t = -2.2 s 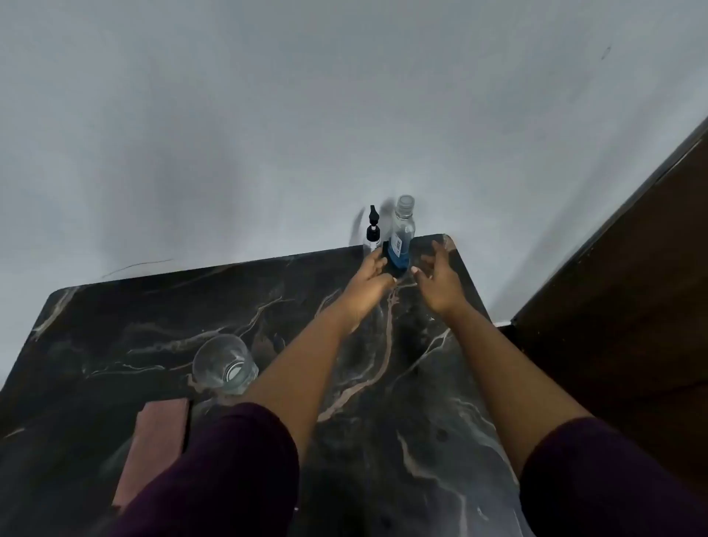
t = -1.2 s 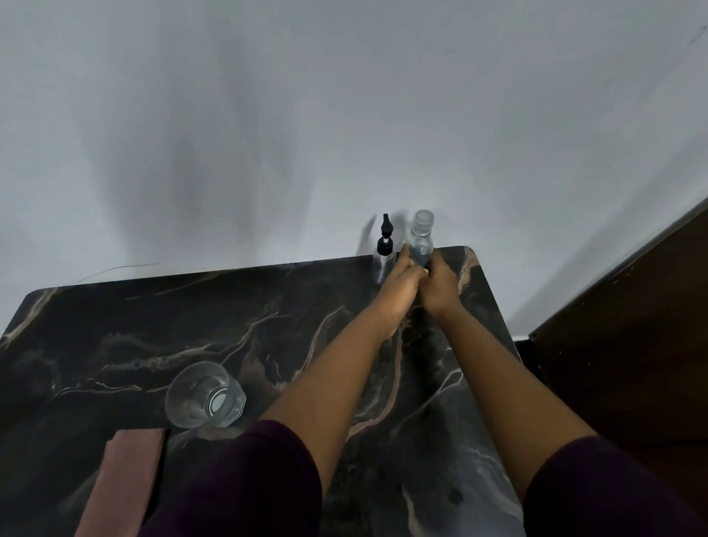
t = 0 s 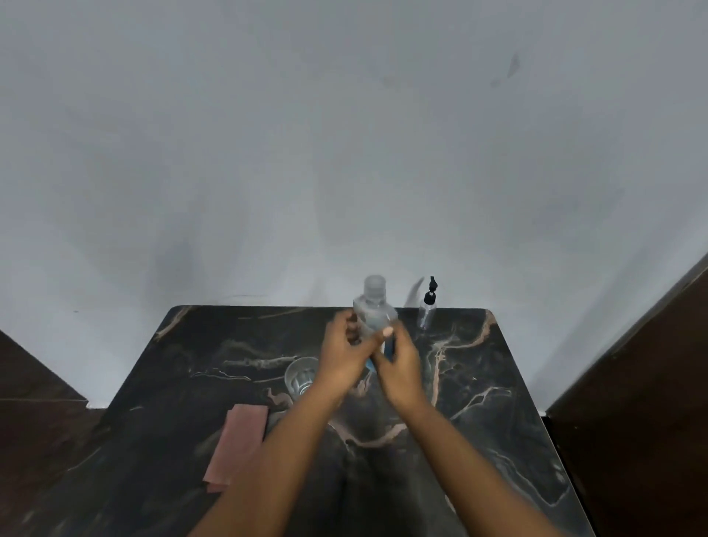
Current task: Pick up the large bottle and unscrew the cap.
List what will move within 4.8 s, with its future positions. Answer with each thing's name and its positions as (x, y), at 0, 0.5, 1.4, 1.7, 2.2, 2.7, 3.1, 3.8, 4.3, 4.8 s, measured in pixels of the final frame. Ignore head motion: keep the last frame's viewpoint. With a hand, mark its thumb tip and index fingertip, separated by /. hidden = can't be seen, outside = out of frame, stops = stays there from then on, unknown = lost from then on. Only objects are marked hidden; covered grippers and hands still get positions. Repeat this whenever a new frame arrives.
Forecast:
large clear mouthwash bottle: (375, 324) (358, 272) (358, 322) (357, 317) (366, 318) (367, 329) (373, 336) (375, 350) (368, 354) (369, 359)
translucent bottle cap: (375, 288) (354, 191) (354, 249) (345, 248) (353, 241) (356, 251) (361, 256) (365, 272) (355, 265) (351, 260)
left hand: (388, 330)/(371, 314) (341, 188)/(346, 153) (361, 252)/(383, 214) (371, 258)/(359, 216) (379, 238)/(366, 217) (392, 270)/(357, 229) (392, 267)/(353, 229) (386, 289)/(355, 246) (384, 281)/(346, 230) (367, 274)/(326, 240)
right hand: (368, 339)/(374, 316) (344, 274)/(355, 238) (350, 327)/(351, 290) (346, 323)/(358, 281) (349, 323)/(367, 281) (349, 333)/(363, 297) (354, 337)/(367, 299) (355, 351)/(370, 309) (349, 357)/(364, 315) (352, 362)/(367, 322)

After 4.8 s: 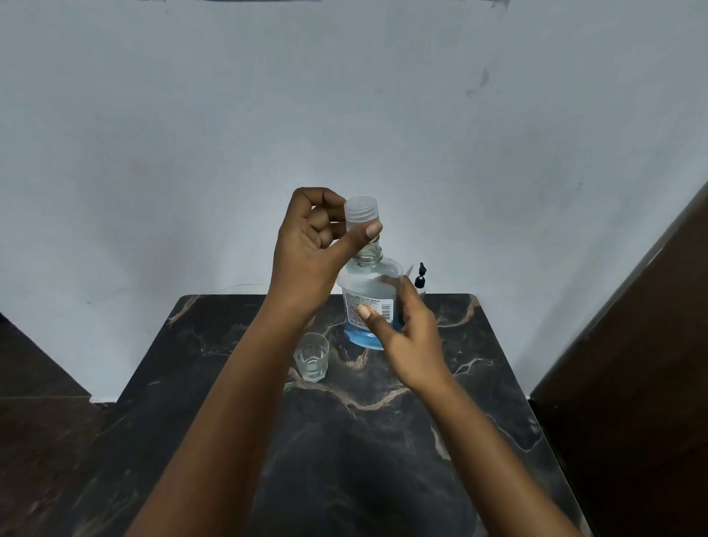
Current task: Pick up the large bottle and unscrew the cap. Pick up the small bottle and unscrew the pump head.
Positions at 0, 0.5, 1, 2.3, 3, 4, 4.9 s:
large clear mouthwash bottle: (372, 301) (385, 324) (413, 351) (412, 400) (409, 406) stops
translucent bottle cap: (362, 214) (344, 281) (369, 365) (383, 419) stops
small clear bottle: (420, 291) (420, 291) (420, 291) (420, 291) (420, 291) (417, 294) (386, 295)
black pump head with tube: (420, 279) (420, 279) (420, 279) (420, 279) (420, 279) (419, 275) (391, 245)
left hand: (372, 228)/(342, 203) (358, 285)/(348, 269) (380, 378)/(373, 358) (386, 427)/(386, 405) (389, 334)/(389, 324) (418, 302)/(419, 290) (398, 260)/(374, 213)
right hand: (359, 304)/(371, 269) (373, 333)/(387, 302) (404, 362)/(417, 343) (410, 416)/(417, 383) (448, 346)/(440, 328) (419, 304)/(415, 296) (372, 304)/(374, 280)

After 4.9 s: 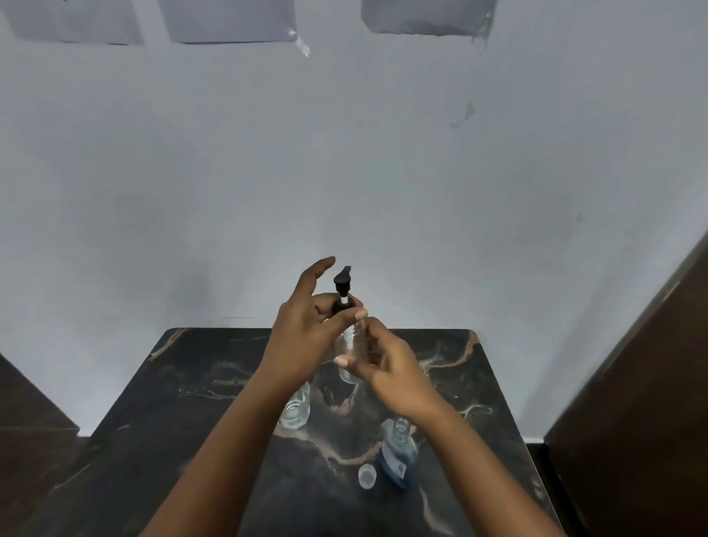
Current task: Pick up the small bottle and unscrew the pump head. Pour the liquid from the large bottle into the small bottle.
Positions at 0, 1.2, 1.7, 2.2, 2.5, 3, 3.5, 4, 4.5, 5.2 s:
small clear bottle: (350, 349) (368, 365) (371, 359) (361, 351) (360, 355) (360, 358) (373, 360) (369, 372) (375, 374) (363, 382)
black pump head with tube: (344, 299) (353, 325) (358, 318) (353, 293) (342, 277) (329, 263) (332, 353) (329, 465) (332, 464) (318, 480)
left hand: (362, 310)/(338, 258) (369, 328)/(310, 254) (375, 327)/(322, 257) (375, 303)/(306, 229) (364, 288)/(293, 211) (350, 270)/(272, 191) (347, 350)/(309, 308) (341, 466)/(322, 447) (343, 453)/(325, 450) (365, 408)/(356, 366)
right hand: (336, 357)/(341, 329) (334, 371)/(367, 356) (342, 365)/(370, 347) (333, 359)/(367, 342) (333, 368)/(366, 352) (333, 372)/(365, 353) (346, 370)/(376, 356) (349, 385)/(369, 365) (357, 389)/(373, 366) (348, 399)/(363, 370)

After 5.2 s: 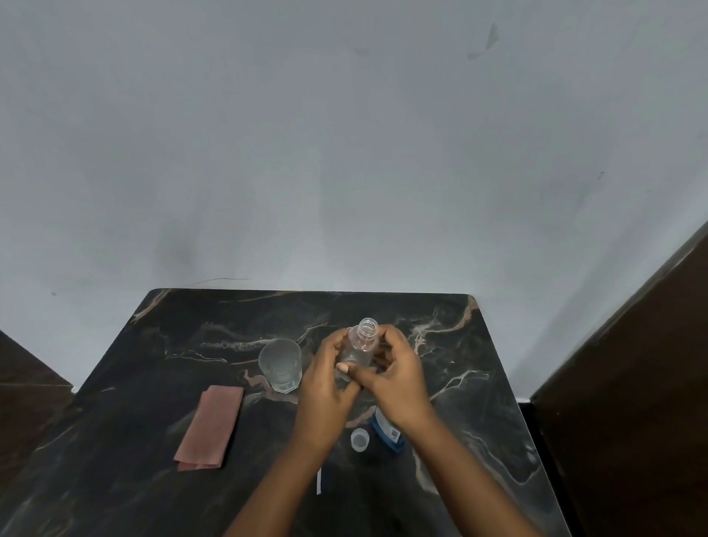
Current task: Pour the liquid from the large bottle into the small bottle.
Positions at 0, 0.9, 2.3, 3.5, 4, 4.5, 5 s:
large clear mouthwash bottle: (387, 428) (393, 413) (386, 283) (387, 281) (388, 280) (384, 274) (380, 273)
small clear bottle: (358, 350) (340, 353) (299, 323) (304, 328) (309, 327) (305, 323) (300, 324)
left hand: (360, 376)/(351, 333) (359, 369)/(338, 331) (319, 347)/(298, 301) (321, 351)/(301, 306) (326, 350)/(305, 306) (325, 345)/(303, 302) (320, 344)/(299, 302)
right hand: (341, 367)/(358, 337) (378, 437)/(388, 407) (401, 302)/(386, 266) (412, 296)/(389, 259) (413, 295)/(392, 259) (409, 290)/(387, 254) (409, 293)/(383, 253)

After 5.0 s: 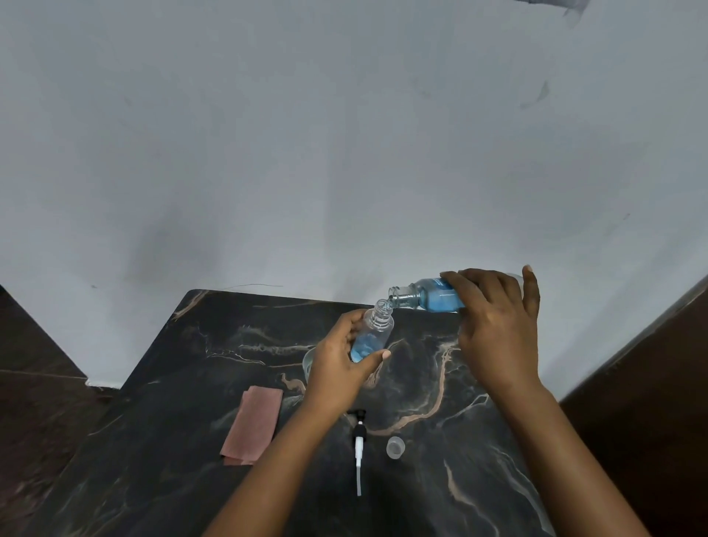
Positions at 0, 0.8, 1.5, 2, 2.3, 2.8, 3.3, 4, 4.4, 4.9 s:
right hand: (473, 313)/(453, 276) (471, 310)/(452, 274) (473, 309)/(450, 273) (475, 309)/(451, 272) (474, 310)/(450, 271) (473, 312)/(450, 272) (478, 306)/(451, 270) (486, 308)/(456, 271) (483, 319)/(455, 273) (494, 309)/(453, 270)

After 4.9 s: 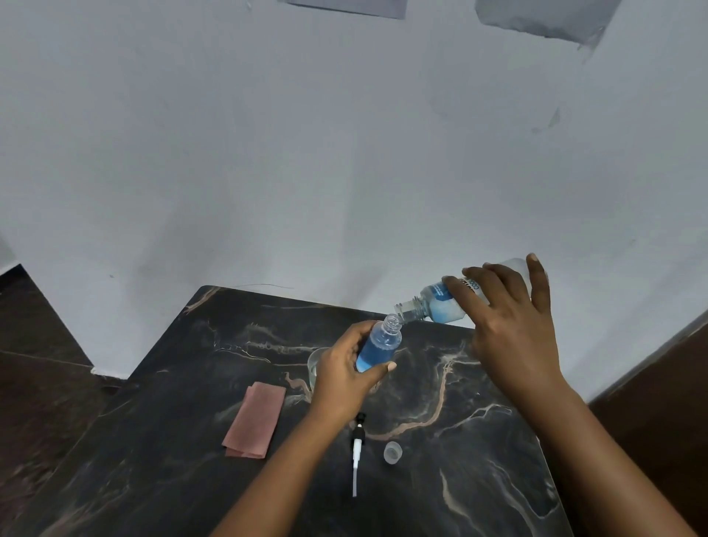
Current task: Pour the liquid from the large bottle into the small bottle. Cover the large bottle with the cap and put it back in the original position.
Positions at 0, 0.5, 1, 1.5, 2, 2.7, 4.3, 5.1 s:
large clear mouthwash bottle: (465, 292) (469, 292) (474, 290) (475, 291) (481, 297) (488, 329) (435, 419) (435, 420)
small clear bottle: (379, 345) (382, 349) (385, 355) (388, 358) (395, 363) (401, 364) (328, 439) (337, 436)
left hand: (395, 363)/(382, 325) (398, 366)/(386, 328) (402, 371)/(388, 332) (404, 375)/(386, 337) (411, 379)/(394, 340) (418, 383)/(399, 343) (339, 462)/(330, 427) (455, 449)/(410, 379)
right hand: (497, 318)/(461, 279) (498, 318)/(462, 277) (504, 316)/(462, 276) (504, 309)/(461, 275) (513, 314)/(469, 280) (511, 348)/(483, 304) (416, 446)/(436, 416) unknown

